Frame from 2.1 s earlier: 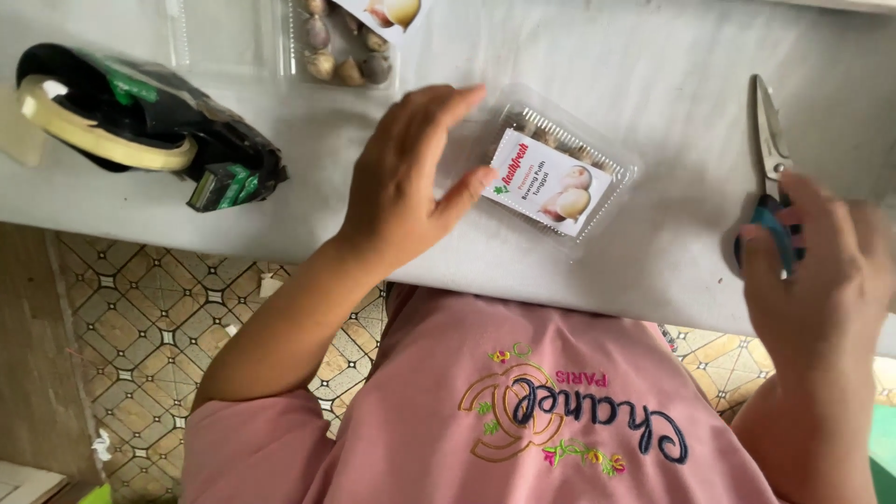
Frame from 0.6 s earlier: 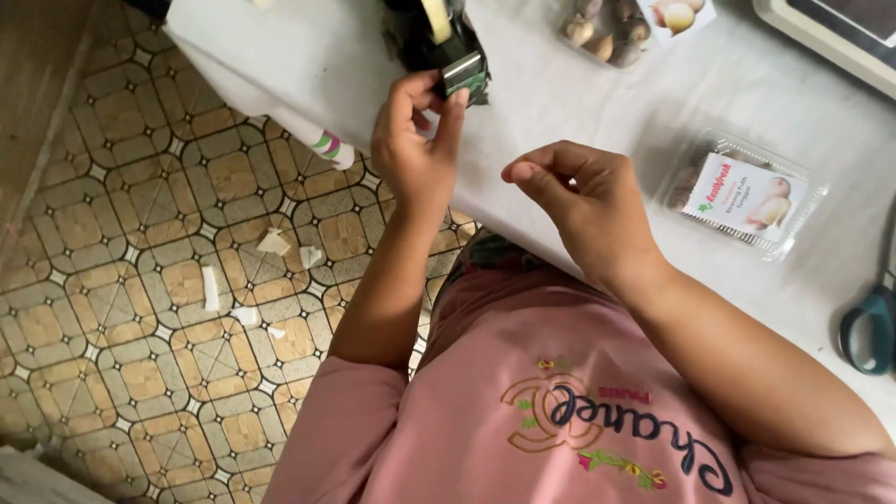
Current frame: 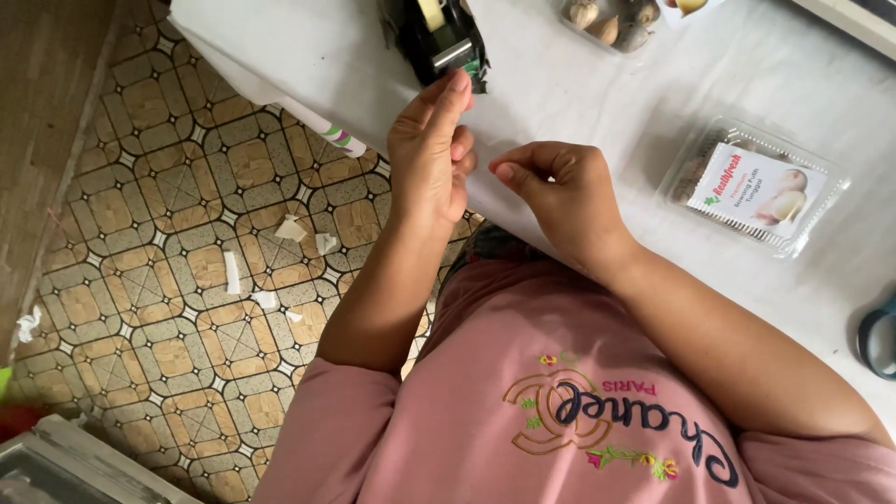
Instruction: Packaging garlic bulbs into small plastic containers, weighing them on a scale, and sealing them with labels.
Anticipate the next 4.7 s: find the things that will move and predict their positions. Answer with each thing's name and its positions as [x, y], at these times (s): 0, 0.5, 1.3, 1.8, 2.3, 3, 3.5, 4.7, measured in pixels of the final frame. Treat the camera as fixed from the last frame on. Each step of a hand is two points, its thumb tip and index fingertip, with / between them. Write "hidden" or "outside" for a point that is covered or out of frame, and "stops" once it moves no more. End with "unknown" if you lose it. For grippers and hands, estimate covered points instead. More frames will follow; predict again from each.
closed clear garlic container with label: [753, 188] [753, 188] [791, 198] [720, 241] [722, 240] [706, 235] stops
strip of clear tape: [461, 74] [694, 175] outside [850, 253] [892, 242] [839, 212] [818, 216] [815, 214]
left hand: [461, 79]/[462, 83] [705, 131]/[699, 120] outside [894, 196]/[886, 197] outside [867, 146]/[871, 149] [835, 154]/[841, 155] [832, 151]/[836, 151]
right hand: [498, 168]/[493, 167] [689, 224]/[689, 211] [851, 308]/[880, 282] [820, 305]/[848, 299] [880, 294]/outside [824, 267]/[849, 248] [814, 266]/[831, 251] [802, 264]/[817, 253]

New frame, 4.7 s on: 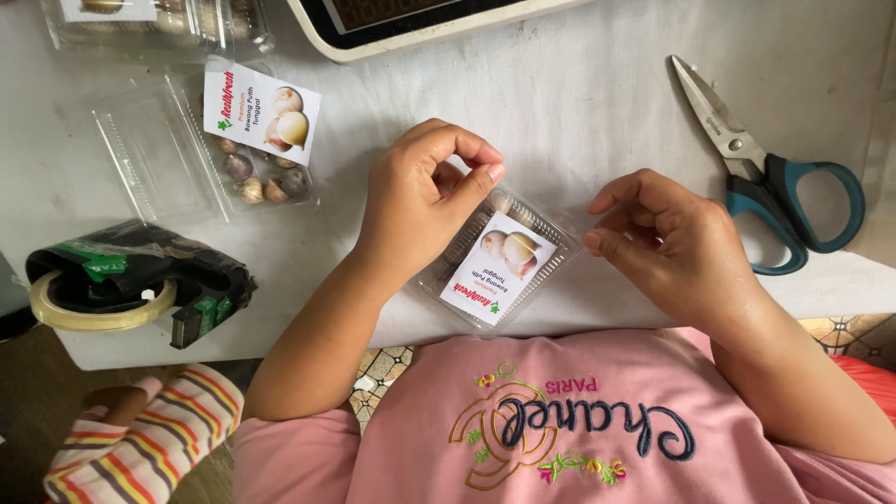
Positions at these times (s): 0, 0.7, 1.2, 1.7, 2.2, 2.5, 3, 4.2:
closed clear garlic container with label: [497, 260] [497, 260] [503, 252] [518, 253] [522, 268] [530, 263] [537, 259] [567, 232]
strip of clear tape: [546, 207] [543, 207] [540, 190] [530, 190] [530, 189] [554, 188] [558, 183] hidden
left hand: [495, 165]/[492, 169] [498, 167]/[492, 169] [490, 157]/[488, 155] [468, 178]/[449, 134] [477, 187]/[440, 144] [518, 185]/[510, 140] [522, 181]/[515, 120] [520, 164]/[500, 93]
right hand: [591, 238]/[599, 216] [591, 237]/[599, 215] [594, 221]/[607, 204] [596, 199]/[611, 175] [588, 193]/[597, 167] [588, 186]/[600, 166] [591, 182]/[602, 163] [582, 150]/[577, 95]

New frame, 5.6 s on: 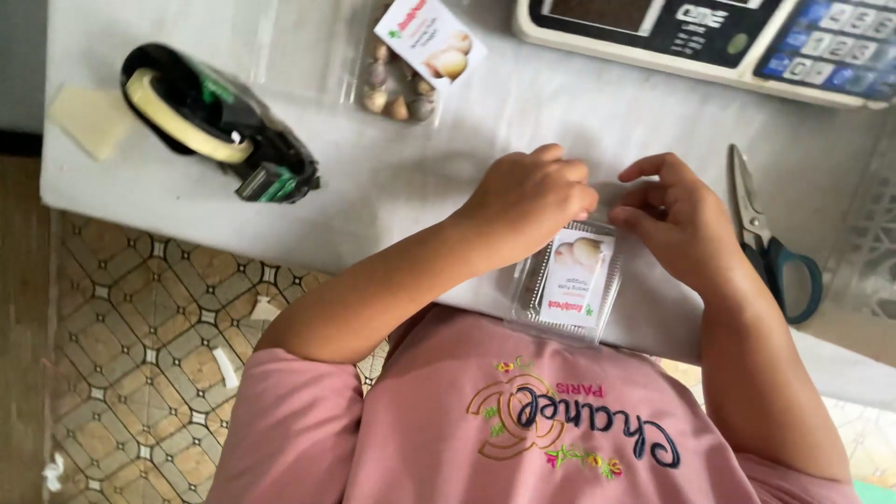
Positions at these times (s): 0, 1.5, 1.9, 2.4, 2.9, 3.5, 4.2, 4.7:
closed clear garlic container with label: [567, 279] [570, 278] [564, 281] [565, 278] [572, 271] [575, 271] [564, 278] [589, 275]
left hand: [575, 208]/[569, 219] [584, 206]/[574, 207] [579, 207]/[574, 209] [570, 205]/[574, 207] [580, 203]/[580, 205] [571, 197]/[581, 199] [578, 203]/[573, 205] [579, 200]/[559, 204]
right hand: [617, 215]/[625, 184] [617, 207]/[620, 207] [610, 209]/[615, 211] [617, 213]/[615, 216] [631, 206]/[633, 211] [654, 225]/[636, 214] [616, 201]/[615, 203] [615, 199]/[627, 212]

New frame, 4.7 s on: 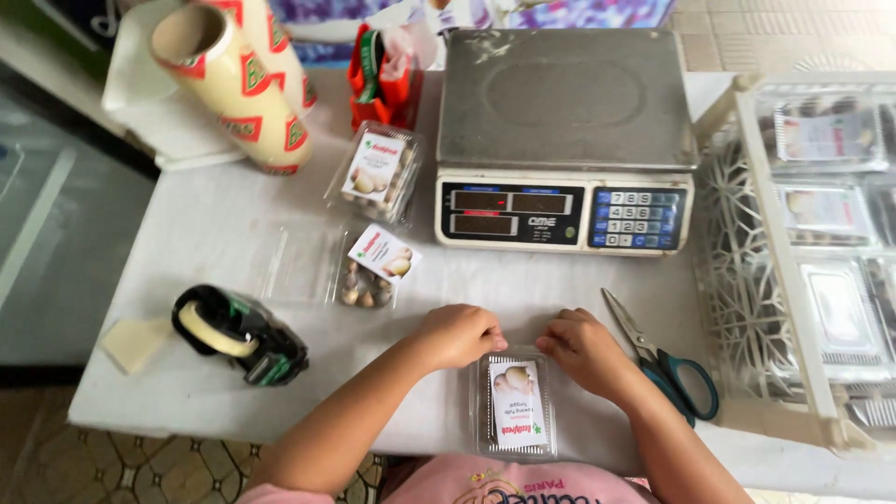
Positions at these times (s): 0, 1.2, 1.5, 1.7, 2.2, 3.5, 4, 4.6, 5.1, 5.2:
strip of clear tape: [521, 346] [513, 339] [515, 333] [518, 327] hidden hidden hidden hidden hidden hidden
left hand: [503, 344]/[492, 350] [481, 342]/[471, 347] [481, 344]/[466, 346] [484, 342]/[476, 335] [487, 343]/[483, 343] [476, 350]/[475, 357] [488, 347]/[477, 354] [481, 347]/[477, 354] [474, 329]/[472, 333] [470, 326]/[470, 328]
right hand: [536, 340]/[549, 349] [539, 329]/[554, 337] [548, 317]/[560, 330] [551, 314]/[559, 325] [555, 314]/[561, 319] [582, 295]/[585, 297] [578, 308]/[580, 315] [596, 290]/[594, 292] [682, 391]/[676, 360] [678, 392]/[675, 362]

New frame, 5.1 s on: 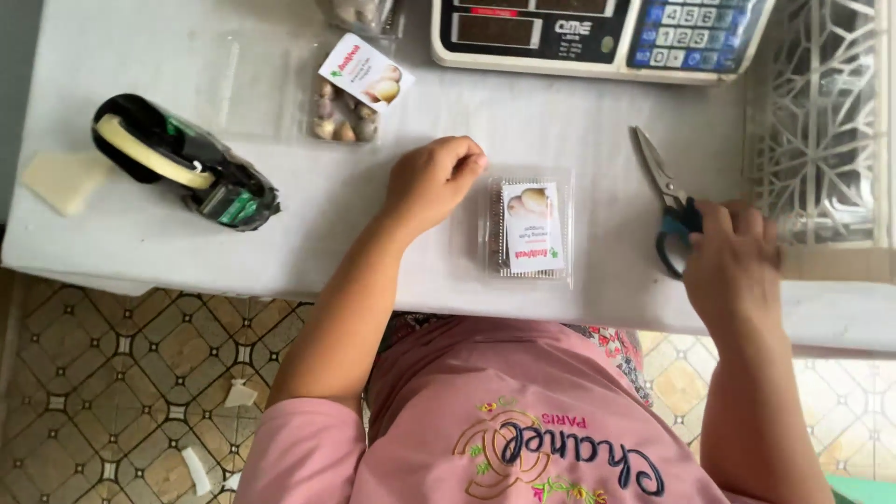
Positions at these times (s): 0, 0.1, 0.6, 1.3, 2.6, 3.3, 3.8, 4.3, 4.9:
closed clear garlic container with label: [529, 227] [529, 227] [538, 232] [521, 254] [525, 260] [526, 258] [526, 258] [529, 254] [482, 224]
teal-handled scissors: [676, 204] [684, 205] [690, 201] [613, 304] [623, 302] [621, 299] [622, 298] [663, 282] [617, 320]
left hand: [481, 162]/[477, 170] [477, 157]/[476, 162] [584, 303]/[579, 217] [552, 316]/[565, 263] [544, 316]/[558, 269] [546, 313]/[560, 271] [547, 312]/[560, 269] [571, 318]/[545, 249] [487, 263]/[476, 205]
right hand: [708, 241]/[708, 208] [703, 242]/[707, 210] [691, 244]/[702, 210] [622, 335]/[605, 302] [634, 339]/[617, 302] [635, 332]/[614, 299] [634, 331]/[615, 297] [687, 320]/[646, 283] [633, 348]/[607, 319]

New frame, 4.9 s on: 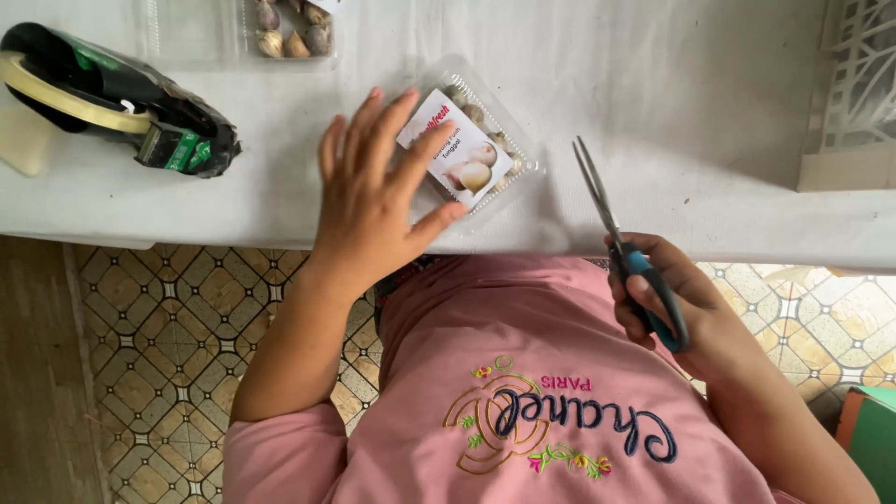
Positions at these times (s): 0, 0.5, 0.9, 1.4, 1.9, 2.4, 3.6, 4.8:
closed clear garlic container with label: [462, 146] [484, 158] [480, 154] [483, 154] [485, 151] [485, 150] [481, 151] [454, 123]
teal-handled scissors: [622, 249] [607, 230] [596, 224] [595, 219] [591, 214] [592, 212] [590, 211] [705, 142]
left hand: [462, 193]/[442, 123] [514, 234]/[481, 135] [513, 225]/[478, 133] [514, 225]/[479, 135] [511, 223]/[478, 135] [512, 221]/[480, 135] [513, 218]/[479, 134] [445, 176]/[426, 119]
right hand: [637, 282]/[611, 248] [615, 265]/[598, 233] [601, 259]/[590, 229] [600, 249]/[586, 223] [595, 245]/[583, 220] [596, 242]/[583, 218] [596, 243]/[583, 218] [708, 192]/[730, 135]

